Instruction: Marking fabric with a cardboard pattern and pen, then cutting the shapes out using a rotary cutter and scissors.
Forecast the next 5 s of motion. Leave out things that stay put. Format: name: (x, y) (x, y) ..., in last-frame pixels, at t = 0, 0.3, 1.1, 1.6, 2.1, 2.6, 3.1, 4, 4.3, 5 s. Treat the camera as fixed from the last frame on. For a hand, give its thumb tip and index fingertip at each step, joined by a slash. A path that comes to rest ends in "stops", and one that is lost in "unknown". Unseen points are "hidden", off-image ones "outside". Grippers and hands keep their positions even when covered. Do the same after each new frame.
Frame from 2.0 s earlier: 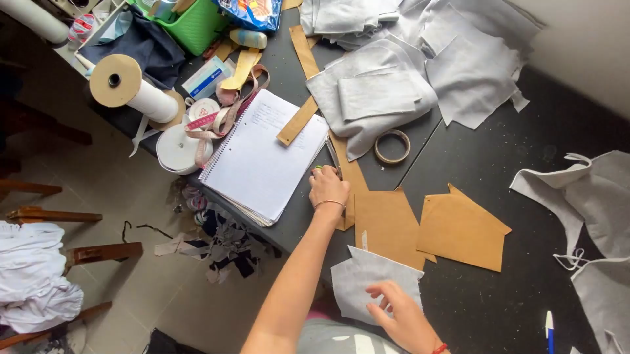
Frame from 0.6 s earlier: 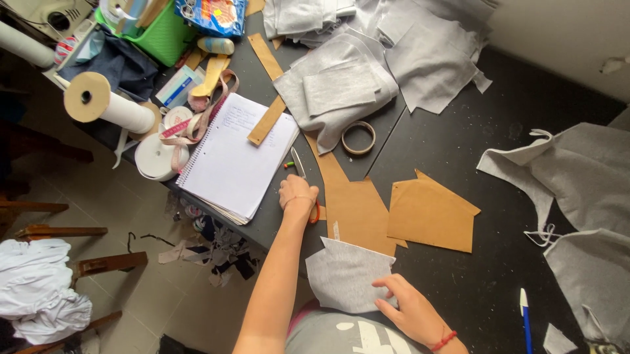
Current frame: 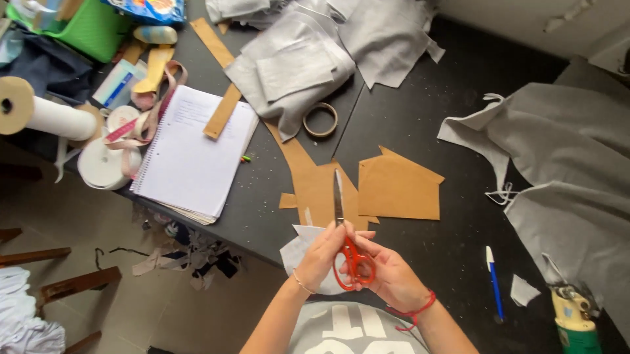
red-handled scissors: (345, 236) (397, 262) (372, 269) (379, 266) (374, 268) (369, 262) (376, 263) (375, 261) (372, 261) (373, 234)
gray pentagon fabric piece: (307, 258) (328, 263) (337, 269) (339, 271) (341, 269) (342, 268) (342, 266) (342, 243) stops
left hand: (344, 227)/(353, 242) (365, 239)/(364, 225) (347, 241)/(345, 245) (351, 245)/(348, 246) (351, 241)/(354, 243) (352, 240)/(352, 242) (352, 235)/(352, 237) (370, 242)/(371, 243) (367, 242)/(366, 243) (369, 217)/(366, 217)
right hand: (361, 254)/(344, 230) (392, 294)/(383, 269) (368, 301)/(370, 286) (369, 295)/(373, 280) (363, 303)/(375, 283) (361, 300)/(372, 282) (362, 293)/(386, 290) (372, 297)/(361, 275) (366, 303)/(360, 282) (407, 253)/(398, 243)

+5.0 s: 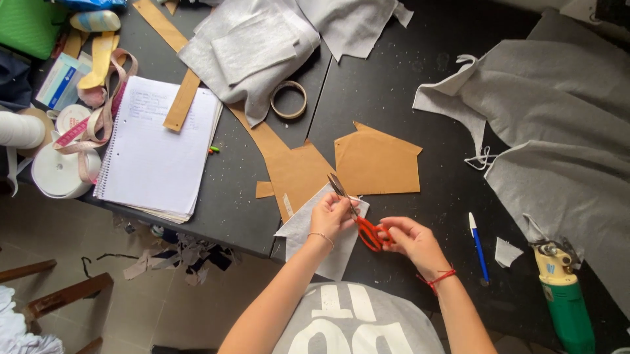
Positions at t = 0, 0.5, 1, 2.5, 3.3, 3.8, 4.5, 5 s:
red-handled scissors: (355, 214) (327, 231) (327, 231) (327, 222) stops
left hand: (350, 197)/(347, 198) (328, 216)/(327, 211) (327, 218)/(326, 215) (325, 213)/(326, 209) stops
right hand: (390, 230)/(381, 221) (358, 226)/(360, 218) (332, 232)/(333, 229) (323, 250)/(326, 251) (326, 228)/(322, 227) stops

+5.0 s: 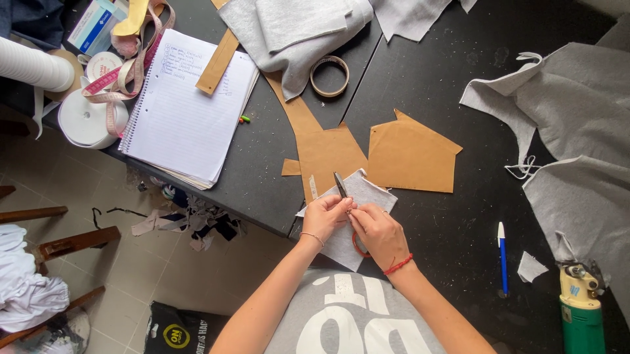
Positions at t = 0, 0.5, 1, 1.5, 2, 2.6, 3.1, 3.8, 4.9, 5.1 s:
red-handled scissors: (349, 209) (346, 212) (348, 213) (349, 214) (348, 211) (348, 213) (334, 225) outside outside outside
left hand: (352, 198)/(350, 196) (350, 202)/(349, 210) (350, 203)/(352, 209) (351, 204)/(345, 214) (351, 203)/(352, 208) (350, 205)/(351, 209) (334, 219)/(341, 221) outside outside outside
right hand: (352, 217)/(353, 216) (349, 220)/(347, 217) (350, 222)/(349, 220) (351, 220)/(356, 222) (349, 218)/(356, 224) (353, 220)/(352, 216) (338, 236)/(338, 232) outside outside outside

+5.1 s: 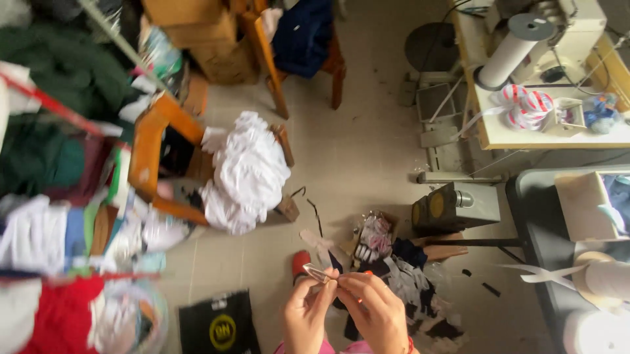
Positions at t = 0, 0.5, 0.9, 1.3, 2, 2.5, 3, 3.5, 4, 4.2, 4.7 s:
red-handled scissors: (332, 281) (327, 92) outside outside outside outside outside outside (492, 101) (475, 132) (387, 234)
white-handled screwdriver: hidden hidden hidden hidden outside outside outside outside (468, 73) (435, 114) (362, 216)
left hand: (331, 284)/(332, 279) (327, 108)/(330, 107) (375, 4)/(377, 9) outside unknown
right hand: (340, 290)/(338, 285) (324, 76)/(328, 77) outside outside outside outside outside outside (461, 65)/(456, 75) (429, 105)/(420, 112) (353, 215)/(357, 215)

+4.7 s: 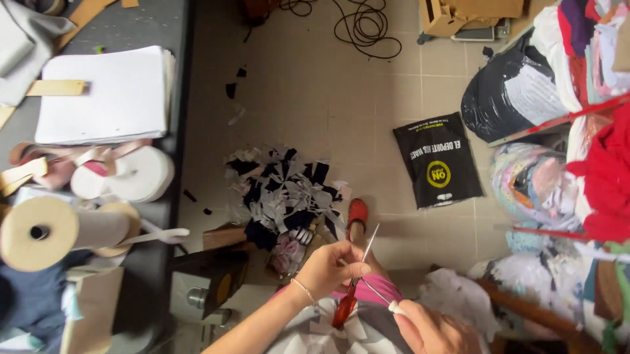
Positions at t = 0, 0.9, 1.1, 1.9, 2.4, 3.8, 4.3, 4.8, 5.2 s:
red-handled scissors: (356, 278) (433, 41) outside outside outside outside outside outside outside
white-handled screwdriver: (396, 308) (483, 1) outside outside outside outside outside outside outside
left hand: (371, 271)/(363, 267) (442, 43)/(440, 46) outside outside outside outside outside outside outside
right hand: (408, 310)/(403, 309) (468, 59)/(469, 67) outside outside outside outside outside outside outside

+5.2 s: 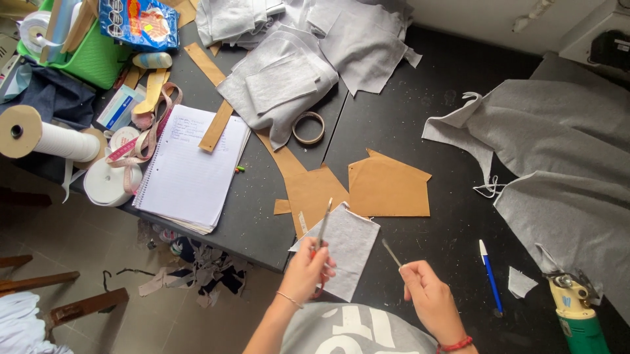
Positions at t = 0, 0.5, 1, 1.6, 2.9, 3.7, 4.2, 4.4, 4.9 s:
red-handled scissors: (318, 248) (325, 242) (381, 266) (372, 262) (387, 248) (399, 230) (351, 215) (354, 233) (284, 220)
gray pentagon fabric piece: (338, 249) (338, 249) (334, 248) (335, 255) (279, 79) (277, 73) stops
white-handled screwdriver: (404, 269) (404, 246) (411, 245) stops
cardboard pattern with tape strip: (316, 194) (316, 194) (316, 194) (316, 194) (316, 194) (334, 205) (341, 200) (314, 200) (163, 212)
house-shaped cardboard pattern: (388, 187) (388, 187) (388, 187) (388, 187) (388, 187) (388, 187) (364, 205) (334, 200) (171, 202)
left hand: (326, 247)/(328, 249) (323, 234)/(336, 247) (341, 217)/(336, 209) (342, 220)/(342, 222) (232, 60)/(223, 60) (325, 170)/(316, 161) (346, 204)/(335, 192) (309, 205)/(300, 195) (165, 226)/(160, 216)
right hand: (403, 269)/(400, 280) (394, 258)/(397, 251) (374, 290)/(369, 278) (364, 279)/(366, 278) (362, 272)/(373, 266) (391, 248)/(400, 233) (362, 239)/(359, 222) (353, 254)/(357, 234) (300, 241)/(294, 229)

